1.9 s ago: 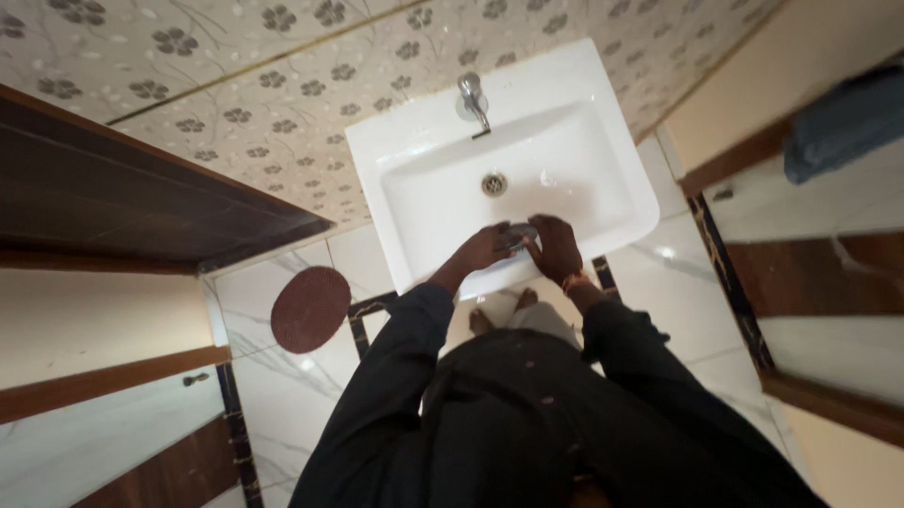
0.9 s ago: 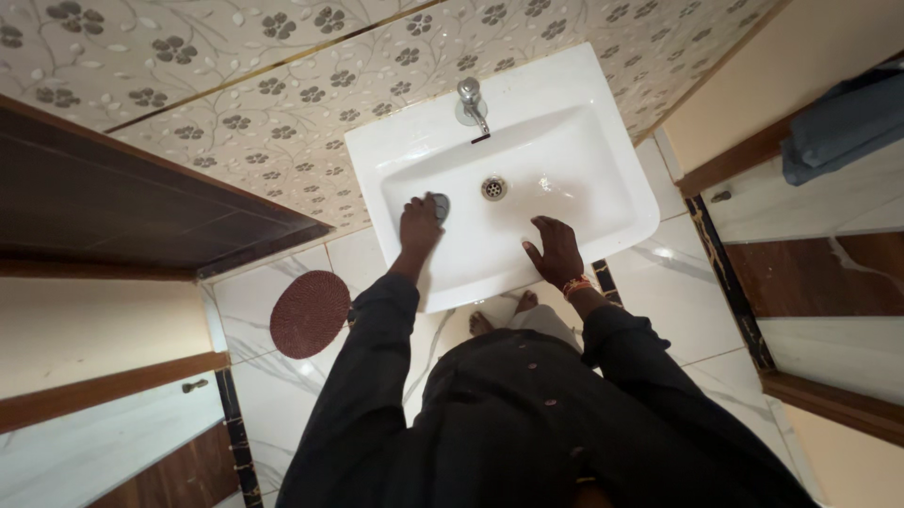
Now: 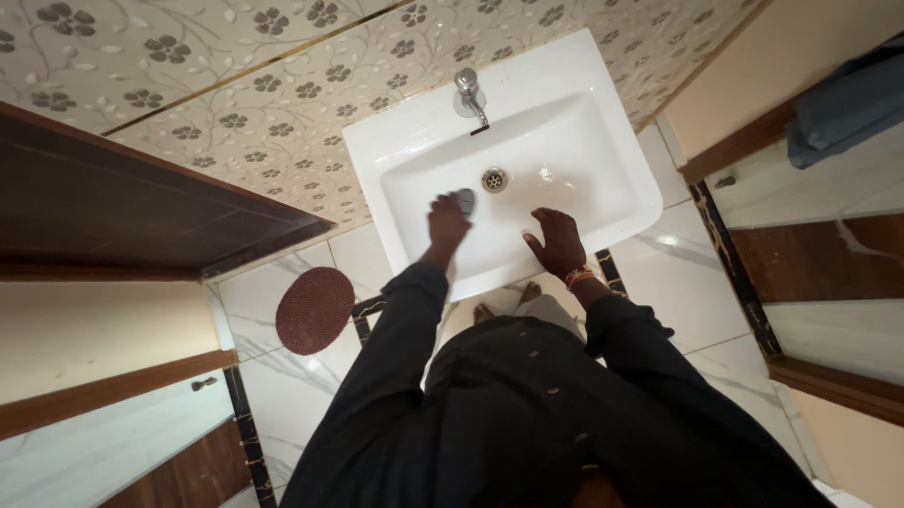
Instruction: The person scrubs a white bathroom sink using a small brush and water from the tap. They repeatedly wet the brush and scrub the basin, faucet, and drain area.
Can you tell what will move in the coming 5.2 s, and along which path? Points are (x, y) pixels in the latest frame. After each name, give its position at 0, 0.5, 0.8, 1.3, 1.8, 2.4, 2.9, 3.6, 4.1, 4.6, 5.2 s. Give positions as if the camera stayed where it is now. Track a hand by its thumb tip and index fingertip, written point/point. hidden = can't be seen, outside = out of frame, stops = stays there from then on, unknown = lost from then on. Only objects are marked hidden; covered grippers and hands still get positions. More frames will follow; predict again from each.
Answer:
small grey-blue oval scrub brush: (460, 203) (529, 179) (457, 166) (551, 158) (518, 149) (450, 144) (459, 94) (447, 88) (375, 113) (442, 88) (415, 113)
left hand: (474, 227)/(454, 197) (529, 198)/(525, 165) (473, 186)/(449, 159) (557, 180)/(546, 143) (518, 160)/(513, 130) (448, 161)/(435, 132) (458, 116)/(440, 80) (458, 106)/(429, 74) (398, 127)/(363, 110) (452, 107)/(421, 79) (427, 130)/(396, 96)
right hand: (526, 236)/(535, 211) (531, 241)/(543, 248) (531, 239)/(545, 250) (534, 257)/(550, 263) (537, 248)/(552, 253) (542, 240)/(559, 247) (540, 241)/(559, 249) (539, 241)/(557, 248) (539, 239)/(558, 247) (538, 237)/(557, 245) (531, 242)/(547, 250)

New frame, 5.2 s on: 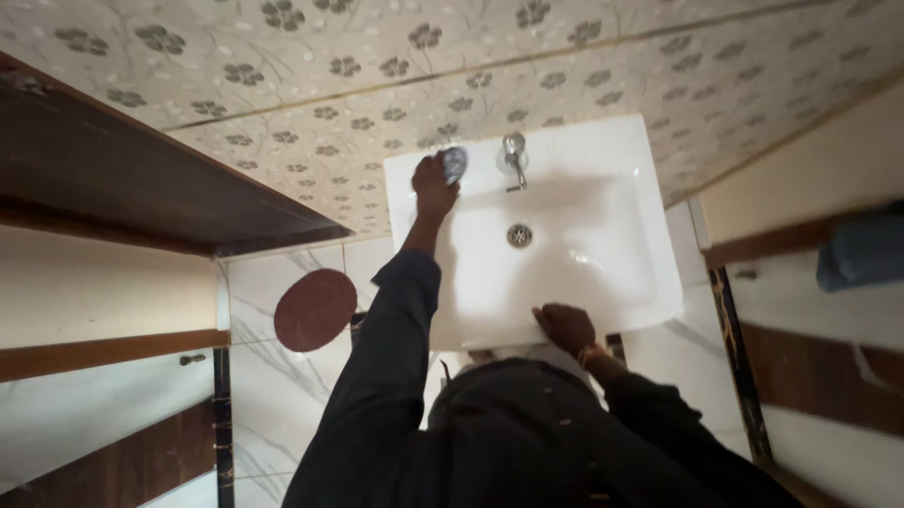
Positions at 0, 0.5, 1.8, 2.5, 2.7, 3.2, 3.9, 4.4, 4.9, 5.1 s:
small grey-blue oval scrub brush: (451, 165) (396, 174) (413, 251) (494, 314) (478, 315) (507, 289) (465, 294) (592, 255) (463, 280) (564, 248)
left hand: (458, 182)/(437, 147) (409, 192)/(383, 164) (414, 268)/(414, 243) (490, 331)/(481, 279) (482, 330)/(469, 279) (442, 299)/(421, 272) (431, 296)/(419, 270) (430, 298)/(424, 273) (433, 296)/(427, 274) (439, 298)/(426, 274)
right hand: (535, 311)/(549, 322) (529, 307)/(543, 318) (526, 301)/(540, 312) (502, 322)/(504, 299) (478, 324)/(479, 306) (500, 288)/(508, 280) (466, 301)/(468, 292) (587, 261)/(592, 247) (469, 290)/(461, 279) (562, 251)/(556, 238)

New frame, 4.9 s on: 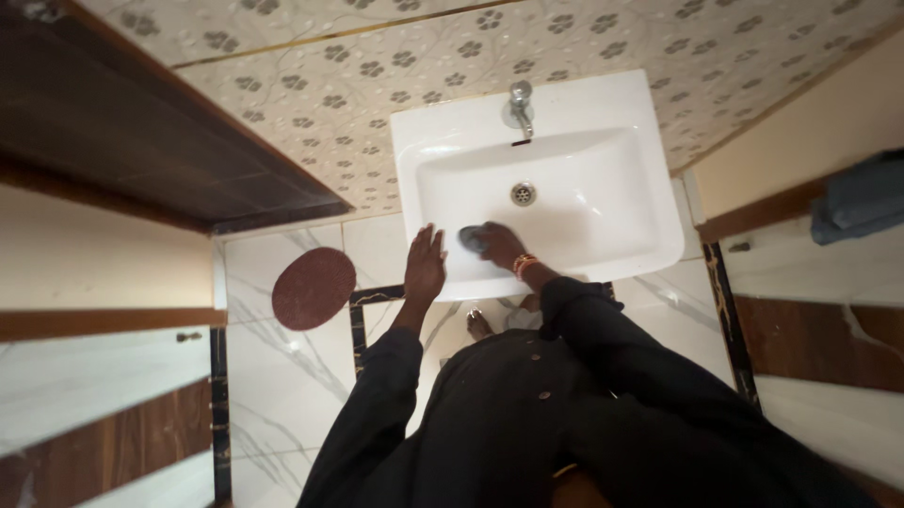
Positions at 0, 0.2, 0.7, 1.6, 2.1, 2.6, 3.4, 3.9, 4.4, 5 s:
small grey-blue oval scrub brush: (475, 238) (575, 203) (527, 203) (553, 177) (541, 188) (619, 109) (604, 90) (581, 90) (585, 88) (626, 92)
left hand: (445, 253)/(439, 232) (451, 255)/(438, 231) (457, 247)/(437, 227) (460, 246)/(442, 229) (459, 246)/(440, 226) (462, 246)/(439, 223) (460, 245)/(440, 223) (458, 247)/(438, 225) (455, 248)/(439, 226) (451, 250)/(437, 227)
right hand: (480, 248)/(472, 237) (573, 207)/(567, 195) (517, 228)/(519, 196) (550, 199)/(558, 165) (540, 212)/(539, 181) (608, 135)/(614, 111) (595, 118)/(601, 95) (575, 118)/(578, 97) (574, 111)/(581, 88) (610, 117)/(619, 93)

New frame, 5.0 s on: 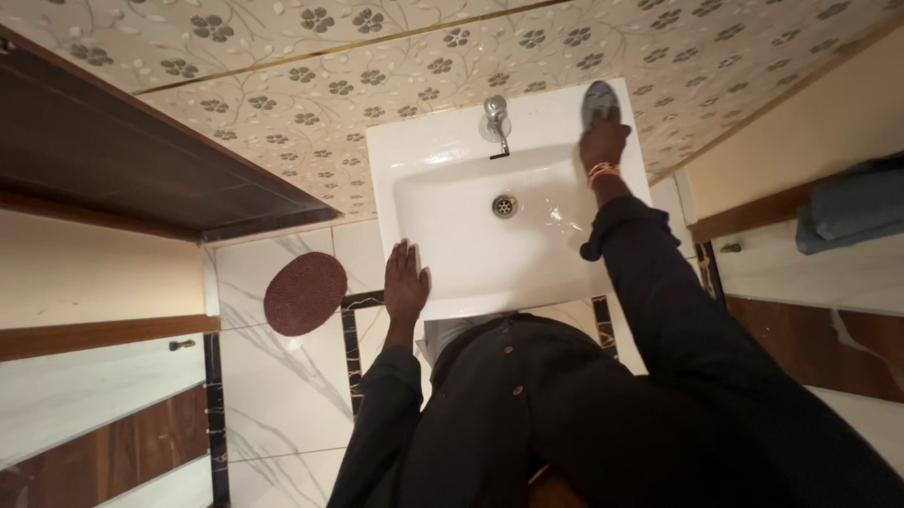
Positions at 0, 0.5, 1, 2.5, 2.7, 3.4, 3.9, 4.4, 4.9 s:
small grey-blue oval scrub brush: (600, 107) (574, 107) (518, 110) (589, 104) (521, 117) (584, 111) (595, 123) (599, 189) (464, 271)
left hand: (425, 269)/(411, 246) (425, 266)/(411, 243) (425, 269)/(410, 245) (427, 272)/(413, 247) (426, 272)/(413, 247) (426, 272)/(414, 247) (427, 269)/(406, 242) (424, 265)/(402, 239) (416, 251)/(396, 225)
right hand: (586, 132)/(594, 108) (562, 133)/(566, 108) (534, 124)/(522, 111) (570, 126)/(587, 95) (516, 137)/(526, 106) (568, 137)/(586, 103) (576, 149)/(593, 110) (589, 211)/(596, 185) (477, 284)/(467, 266)

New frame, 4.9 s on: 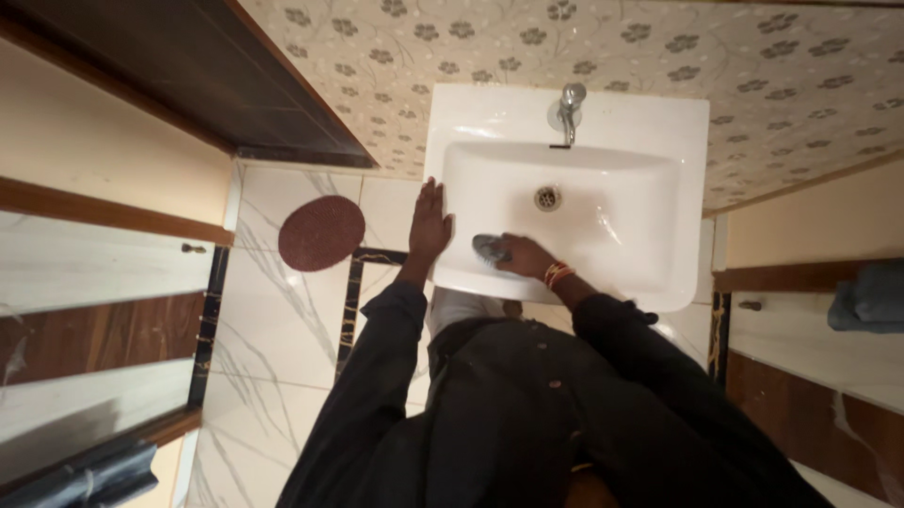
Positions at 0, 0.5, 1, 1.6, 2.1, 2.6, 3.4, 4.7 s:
small grey-blue oval scrub brush: (492, 248) (564, 220) (424, 144) (491, 104) (482, 96) (433, 108) (506, 98) (435, 101)
left hand: (451, 215)/(440, 184) (445, 212)/(433, 183) (426, 208)/(408, 176) stops
right hand: (501, 265)/(496, 245) (540, 230)/(561, 205) (420, 169)/(436, 133) (470, 120)/(499, 91) (459, 113)/(488, 84) (426, 127)/(445, 97) (485, 110)/(516, 85) (423, 122)/(443, 89)

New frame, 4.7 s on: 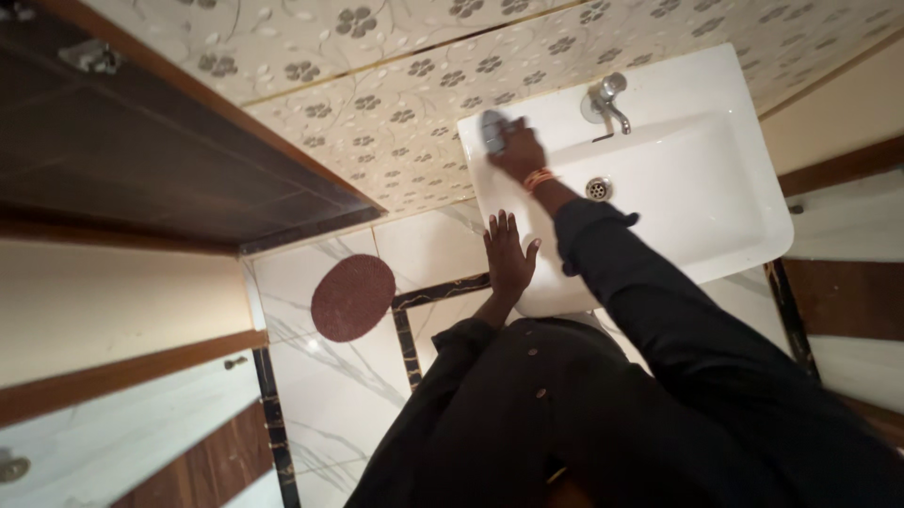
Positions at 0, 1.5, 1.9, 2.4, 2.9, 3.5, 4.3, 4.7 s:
small grey-blue oval scrub brush: (496, 134) (517, 109) (549, 105) (531, 127) (555, 215) (561, 239) (677, 231) (634, 255)
left hand: (537, 242)/(509, 216) (532, 241)/(514, 213) (531, 243)/(512, 213) (531, 245)/(511, 216) (540, 243)/(507, 214) (544, 241)/(513, 215) (564, 238)/(531, 213) (564, 236)/(531, 211)
right hand: (490, 158)/(500, 120) (518, 119)/(504, 97) (522, 131)/(535, 96) (523, 147)/(515, 122) (559, 228)/(543, 210) (565, 254)/(558, 238) (671, 236)/(671, 229) (634, 262)/(627, 252)

